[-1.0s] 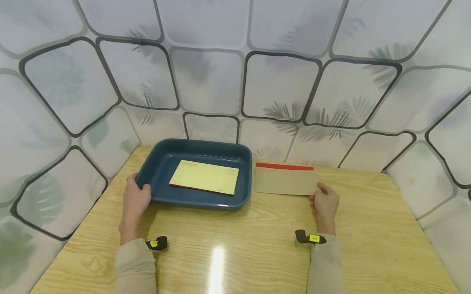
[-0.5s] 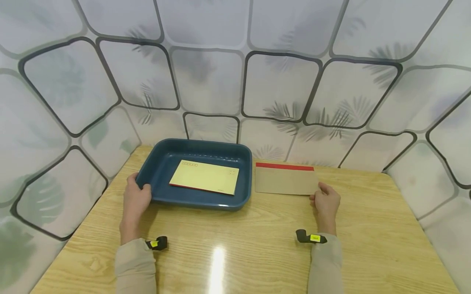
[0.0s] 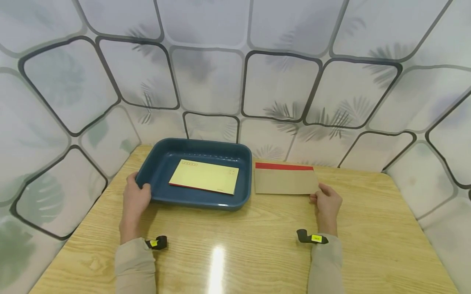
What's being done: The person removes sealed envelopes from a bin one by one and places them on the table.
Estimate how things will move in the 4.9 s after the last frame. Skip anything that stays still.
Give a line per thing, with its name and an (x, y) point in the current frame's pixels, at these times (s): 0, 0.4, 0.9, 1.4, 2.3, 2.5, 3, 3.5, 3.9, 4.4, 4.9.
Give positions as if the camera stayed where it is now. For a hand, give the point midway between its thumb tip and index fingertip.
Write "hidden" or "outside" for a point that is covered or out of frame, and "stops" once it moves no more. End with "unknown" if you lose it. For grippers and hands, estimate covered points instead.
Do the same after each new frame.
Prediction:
right hand: (318, 188) (318, 188) (317, 188) (317, 189) (320, 188) (320, 188) (315, 187) (314, 186) (311, 184) (296, 181) (279, 180)

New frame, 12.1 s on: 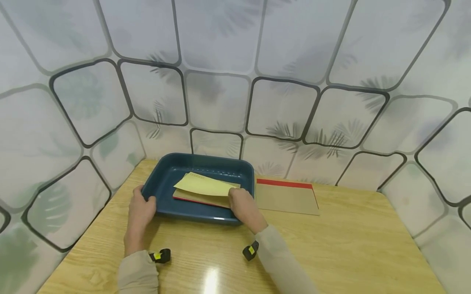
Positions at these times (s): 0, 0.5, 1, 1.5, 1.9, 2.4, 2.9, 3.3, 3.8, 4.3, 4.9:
yellow envelope: (208, 185) (209, 182) (214, 179) (225, 177) (236, 185) (238, 188) (243, 186) (252, 182) (270, 181) (294, 182) (301, 189)
right hand: (231, 198) (229, 191) (232, 184) (246, 180) (264, 182) (268, 190) (273, 189) (284, 188) (301, 191) (324, 196) (331, 203)

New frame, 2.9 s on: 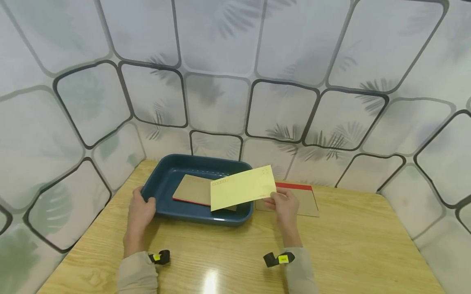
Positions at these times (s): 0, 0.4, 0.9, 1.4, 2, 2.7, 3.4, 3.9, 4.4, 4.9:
yellow envelope: (243, 188) (252, 184) (269, 182) (293, 184) (300, 191) (289, 200) (288, 203) stops
right hand: (273, 191) (283, 190) (301, 192) (324, 198) (331, 204) (320, 210) (321, 213) (321, 214) (322, 216) (326, 216)

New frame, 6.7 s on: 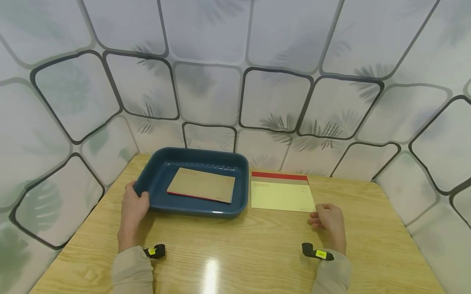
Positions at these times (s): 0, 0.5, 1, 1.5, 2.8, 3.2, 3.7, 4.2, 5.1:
right hand: (318, 208) (317, 206) (314, 205) (313, 206) (302, 200) (291, 196) (273, 191) (255, 191) (217, 197)

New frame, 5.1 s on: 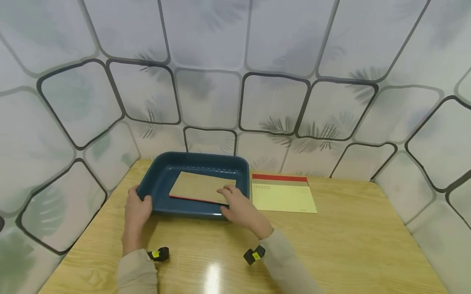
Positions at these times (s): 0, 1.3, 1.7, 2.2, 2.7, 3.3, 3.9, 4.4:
right hand: (219, 199) (219, 196) (220, 196) (223, 202) (227, 200) (226, 200) (226, 194) (226, 188)

